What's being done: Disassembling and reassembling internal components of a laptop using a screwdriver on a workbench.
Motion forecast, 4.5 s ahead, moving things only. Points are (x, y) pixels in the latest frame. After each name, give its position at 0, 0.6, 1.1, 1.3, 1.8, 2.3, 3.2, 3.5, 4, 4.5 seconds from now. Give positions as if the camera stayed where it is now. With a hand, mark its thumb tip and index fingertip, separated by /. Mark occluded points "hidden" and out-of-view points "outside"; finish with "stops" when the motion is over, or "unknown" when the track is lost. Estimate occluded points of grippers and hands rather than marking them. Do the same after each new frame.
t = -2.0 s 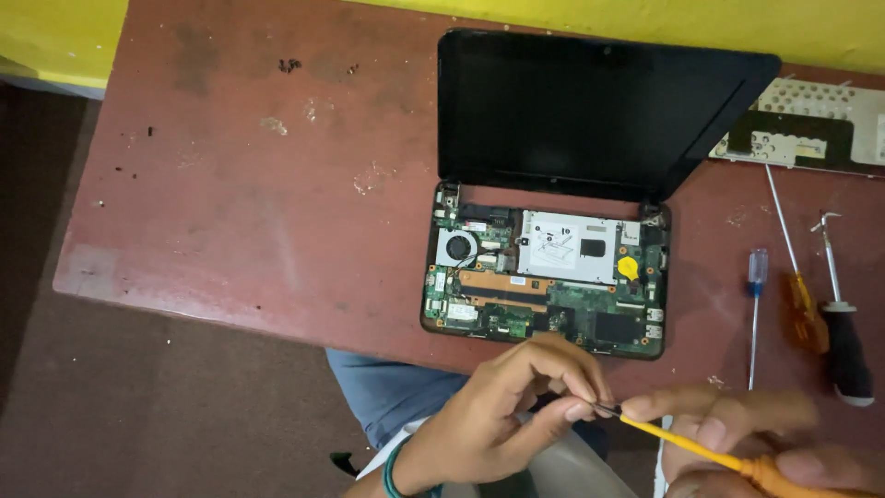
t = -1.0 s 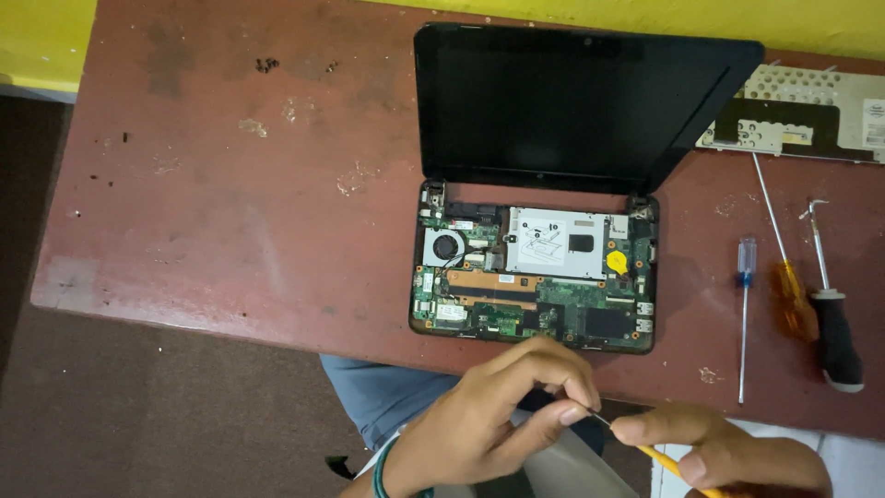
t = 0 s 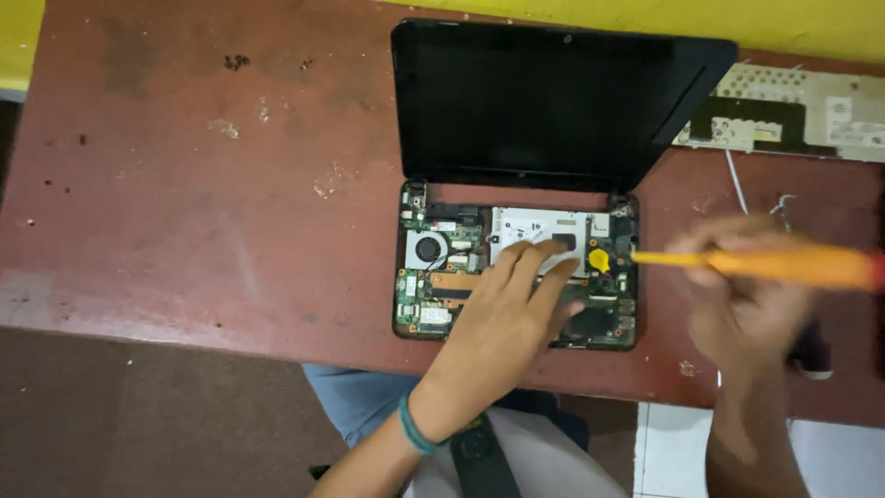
orange screwdriver with red cap: (767, 264) (686, 193) (669, 192) (665, 194) (645, 177) (667, 175) (671, 167) (661, 179) (658, 174) (645, 183)
left hand: (578, 302)/(575, 260) (586, 267)/(584, 221) (587, 266)/(584, 218) (588, 269)/(587, 219) (612, 209)/(618, 196) (645, 224)/(665, 166) (658, 196)/(662, 159) (648, 200)/(673, 164) (646, 202)/(647, 171) (643, 209)/(652, 168)
right hand: (699, 274)/(736, 250) (629, 204)/(649, 186) (610, 204)/(637, 192) (612, 208)/(630, 192) (604, 213)/(636, 184) (655, 175)/(695, 186) (671, 182)/(673, 145) (659, 184)/(669, 167) (671, 181)/(654, 142) (664, 194)/(630, 165)

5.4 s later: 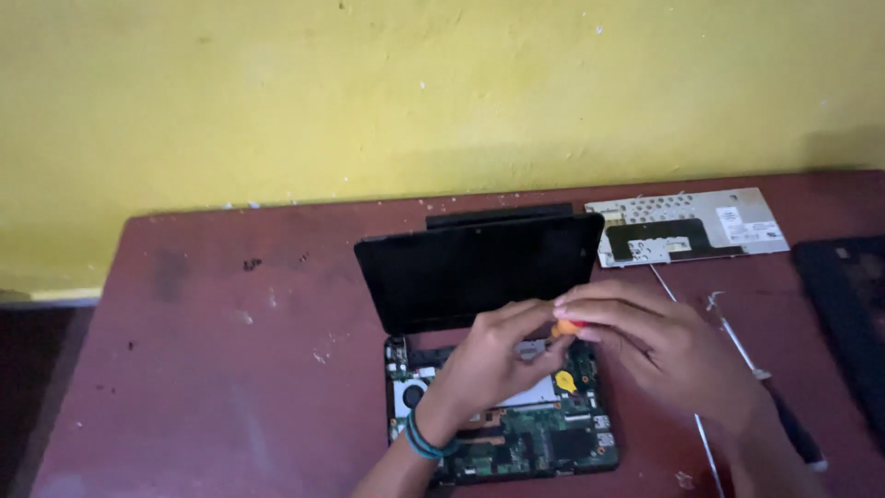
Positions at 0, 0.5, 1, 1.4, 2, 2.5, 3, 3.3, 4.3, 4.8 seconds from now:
orange screwdriver with red cap: (568, 325) (579, 313) (574, 320) (574, 320) (562, 313) (717, 324) (509, 362) (468, 365) (468, 367) (460, 355)
left hand: (570, 344)/(577, 304) (569, 341)/(569, 305) (573, 339)/(568, 316) (569, 342)/(566, 303) (560, 332)/(560, 308) (448, 321)/(462, 298) (457, 410)/(452, 387) stops
right hand: (586, 333)/(559, 312) (567, 331)/(569, 299) (551, 342)/(575, 313) (562, 327)/(572, 288) (555, 326)/(561, 303) (700, 341)/(693, 316) (512, 380)/(512, 326) (466, 379)/(465, 333) (465, 381)/(464, 337) (453, 367)/(452, 326)

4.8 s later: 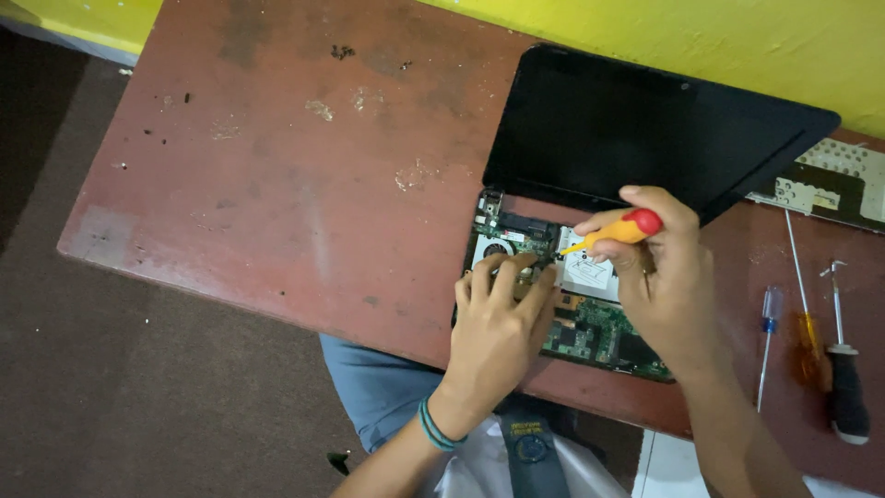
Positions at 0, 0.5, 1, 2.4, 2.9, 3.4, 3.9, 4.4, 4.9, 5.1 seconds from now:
orange screwdriver with red cap: (618, 231) (600, 235) (594, 234) (616, 245) (617, 238) (626, 240) (619, 238) (604, 243) (871, 268) (757, 324)
left hand: (551, 291)/(556, 266) (553, 280)/(547, 243) (552, 249)/(571, 255) (607, 270)/(614, 220) (596, 252)/(599, 237) (597, 274)/(604, 231) (575, 259)/(600, 228) (552, 275)/(584, 227) (498, 287)/(495, 271) (485, 284)/(492, 269)
right hand: (602, 241)/(623, 196) (583, 262)/(591, 219) (602, 251)/(600, 214) (577, 270)/(634, 231) (584, 264)/(625, 227) (571, 261)/(644, 239) (576, 262)/(635, 237) (577, 263)/(580, 221) (859, 249)/(832, 256) (736, 310)/(744, 285)

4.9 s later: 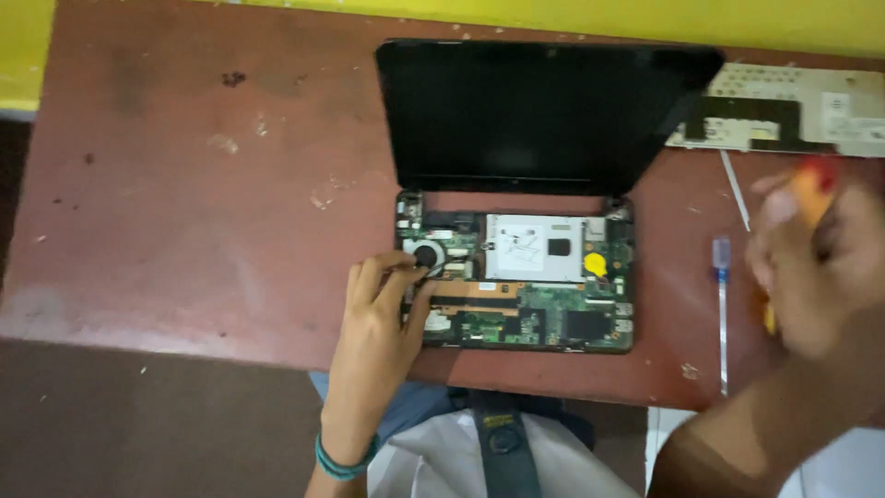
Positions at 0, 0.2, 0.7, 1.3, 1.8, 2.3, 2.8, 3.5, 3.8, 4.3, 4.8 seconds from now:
orange screwdriver with red cap: (809, 201) (712, 275) (690, 285) (689, 284) (684, 294) (681, 287) (685, 286) (685, 285) (690, 287) (720, 301) (743, 312)
left hand: (432, 288)/(426, 272) (418, 287)/(424, 270) (425, 288)/(427, 278) (407, 304)/(413, 277) (418, 295)/(411, 289) (412, 291)/(401, 251) (415, 292)/(405, 255) (415, 296)/(386, 260) (379, 308)/(366, 302) (265, 267)/(275, 279) (264, 276)/(271, 282)
right hand: (792, 183)/(770, 193) (688, 264)/(696, 236) (660, 278)/(687, 247) (663, 277)/(684, 246) (659, 281)/(677, 250) (656, 281)/(675, 247) (657, 282)/(679, 250) (657, 280)/(678, 246) (663, 289)/(687, 255) unknown

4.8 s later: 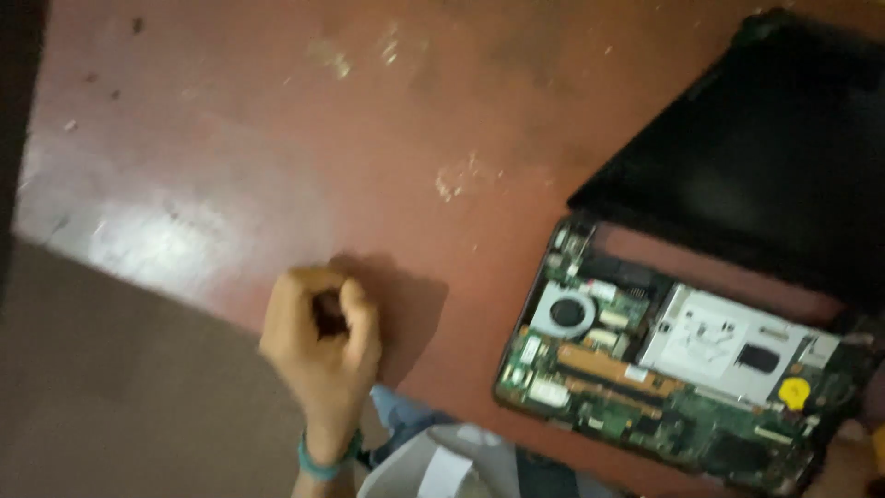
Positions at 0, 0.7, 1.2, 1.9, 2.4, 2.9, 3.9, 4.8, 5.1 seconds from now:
orange screwdriver with red cap: (878, 445) outside (863, 403) (848, 433) (850, 424) (864, 436) (873, 421) (842, 454) (842, 454)
left hand: (340, 282)/(348, 293) (332, 299)/(337, 314) (340, 309)/(347, 319) (362, 293)/(356, 312) unknown
right hand: (875, 408)/(836, 417) (873, 401)/(869, 423) (855, 429)/outside outside outside (872, 487)/(877, 433) outside/(881, 420) outside outside

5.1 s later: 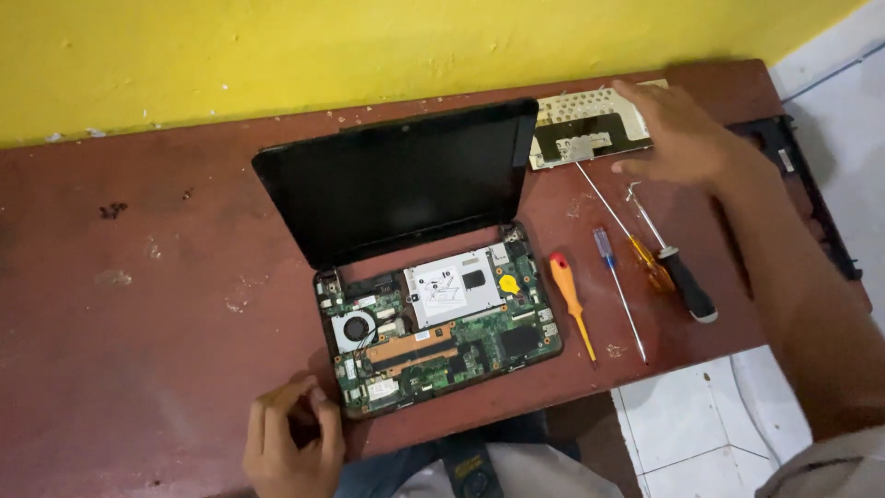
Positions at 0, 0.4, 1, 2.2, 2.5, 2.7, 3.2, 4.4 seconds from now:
laptop keyboard with silver back: (597, 122) (594, 121) (594, 128) (738, 84) (638, 109) (607, 114) (600, 126) (565, 149)
black laptop top case frame: (795, 187) (795, 187) (795, 187) (795, 187) (795, 187) (795, 187) (795, 187) (593, 318)
right hand: (619, 172)/(615, 82) (613, 165)/(578, 85) (613, 170)/(579, 94) (691, 155)/(688, 132) (655, 172)/(652, 57) (615, 164)/(597, 69) (595, 172)/(570, 87) (648, 405)/(596, 327)

